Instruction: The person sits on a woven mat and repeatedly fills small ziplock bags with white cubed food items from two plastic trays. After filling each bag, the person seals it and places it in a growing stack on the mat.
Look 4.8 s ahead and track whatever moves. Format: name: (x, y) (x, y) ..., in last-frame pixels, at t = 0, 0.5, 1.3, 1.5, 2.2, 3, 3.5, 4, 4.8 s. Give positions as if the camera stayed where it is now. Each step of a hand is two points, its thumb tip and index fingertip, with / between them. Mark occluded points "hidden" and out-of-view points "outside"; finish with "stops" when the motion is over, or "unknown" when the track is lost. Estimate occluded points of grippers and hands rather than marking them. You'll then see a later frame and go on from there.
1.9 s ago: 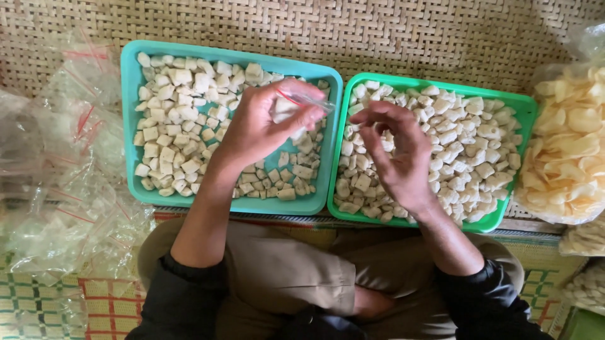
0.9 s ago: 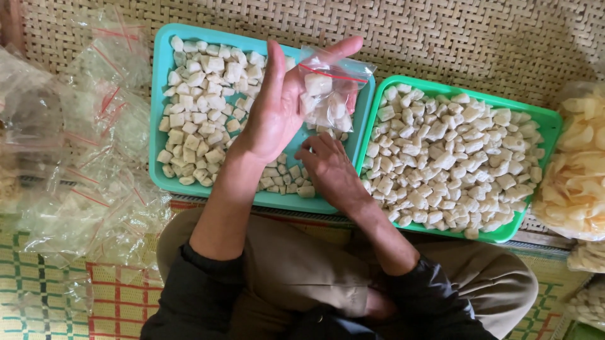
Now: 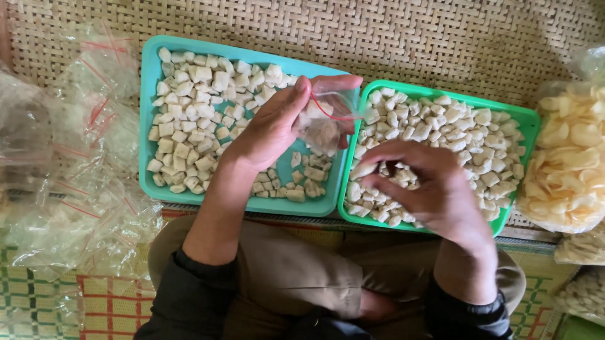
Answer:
small ziplock bag full of white cubes: (324, 121) (340, 150) (363, 164) (366, 158) (368, 148) (357, 144) (379, 155) outside outside
left hand: (306, 84)/(358, 83) (341, 114)/(378, 123) (366, 166)/(380, 137) (359, 160)/(375, 138) (368, 145)/(379, 115) (352, 117)/(361, 125) (358, 147)/(361, 123) (250, 62)/(293, 50) (241, 67)/(284, 64)
right hand: (361, 187)/(361, 163) (364, 153)/(366, 127) (374, 164)/(370, 159) (371, 168)/(364, 154) (379, 153)/(384, 125) (362, 137)/(366, 130) (377, 132)/(376, 128) outside outside

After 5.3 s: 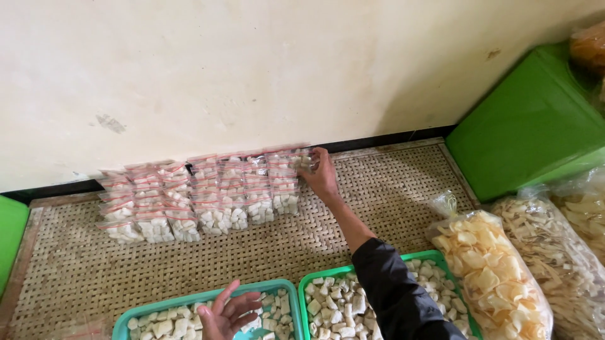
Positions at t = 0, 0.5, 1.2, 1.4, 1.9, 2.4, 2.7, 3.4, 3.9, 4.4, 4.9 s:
left hand: (198, 304)/(236, 283) (203, 308)/(240, 284) (269, 321)/(276, 327) outside outside outside outside outside outside outside outside
right hand: (297, 168)/(313, 150) (299, 174)/(318, 149) outside/(357, 329) outside outside outside outside outside outside stops

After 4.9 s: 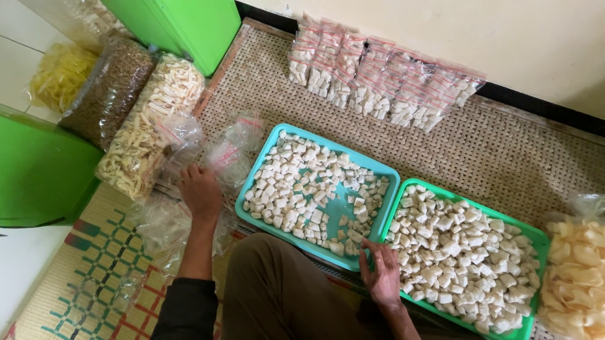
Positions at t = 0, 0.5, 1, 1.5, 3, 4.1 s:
small clear ziplock bag with red strip: hidden (237, 158) (355, 211) (377, 206) (384, 208) (395, 215)
empty clear ziplock bag: hidden (237, 158) (354, 208) (281, 175) hidden hidden
left hand: (206, 174)/(206, 178) (255, 168)/(253, 153) (357, 203)/(361, 188) (268, 178)/(266, 157) (389, 216)/(382, 222) (384, 216)/(391, 209)
right hand: (362, 251)/(365, 239) (361, 248)/(364, 234) (359, 228)/(367, 209) (394, 221)/(392, 218) (371, 227)/(375, 226) (413, 212)/(411, 202)

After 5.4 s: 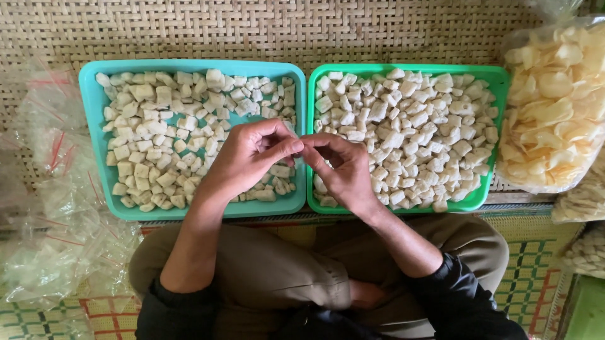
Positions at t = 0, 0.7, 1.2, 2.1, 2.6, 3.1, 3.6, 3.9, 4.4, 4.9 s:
small clear ziplock bag with red strip: (294, 140) (296, 139) (295, 134) (304, 150) (322, 167) (242, 160) (137, 151) (140, 142) (138, 138) (188, 144)
white food cube: hidden hidden hidden hidden hidden hidden (143, 156) (145, 151) (136, 148) (188, 147)
left hand: (306, 148)/(300, 155) (303, 142)/(306, 152) (302, 143)/(302, 153) (289, 149)/(291, 141) (318, 179)/(312, 157) (290, 176)/(306, 166) (174, 125)/(147, 125) (186, 122)/(147, 106) (183, 123)/(139, 103) (226, 141)/(194, 128)
right hand: (300, 154)/(301, 142) (310, 146)/(307, 144) (303, 147)/(301, 141) (315, 142)/(316, 138) (318, 151)/(316, 146) (295, 178)/(306, 175) (254, 196)/(252, 183) (221, 189)/(209, 183) (258, 170)/(252, 162) (256, 169)/(255, 154)

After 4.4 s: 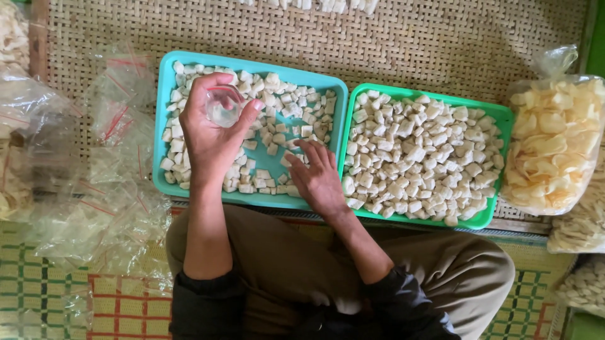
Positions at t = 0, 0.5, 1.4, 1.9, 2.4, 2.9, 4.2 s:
small clear ziplock bag with red strip: (223, 106) (259, 119) (337, 158) (358, 152) (356, 147) (353, 149) (355, 140)
white food cube: (219, 113) (258, 122) (320, 148) (353, 162) (341, 150) (336, 145) (338, 137)
left hand: (261, 100)/(233, 78) (288, 123)/(269, 105) (347, 165)/(345, 143) (366, 175)/(352, 99) (343, 135)/(355, 132) (347, 122)/(358, 126) (334, 111)/(348, 116)
right hand: (291, 165)/(288, 157) (285, 167)/(289, 152) (342, 182)/(349, 156) (377, 165)/(364, 169) (358, 159)/(350, 150) (351, 164)/(341, 153) (348, 154)/(350, 148)

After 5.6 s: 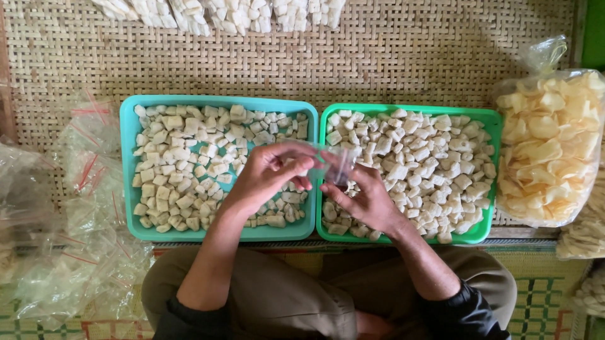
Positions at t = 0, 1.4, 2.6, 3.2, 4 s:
small clear ziplock bag with red strip: (329, 164) (271, 121) (320, 157) (319, 156) (312, 166)
white food cube: hidden (252, 138) (302, 168) (301, 172) (299, 177)
white food cube: hidden hidden (341, 154) (322, 154) (318, 161)
left hand: (308, 165)/(320, 153) (219, 113)/(259, 111) (309, 156)/(321, 152) (315, 162)/(325, 150) (310, 153)/(325, 158)
right hand: (324, 191)/(321, 172) (279, 180)/(280, 175) (351, 164)/(359, 155) (332, 178)/(334, 150) (331, 172)/(318, 154)

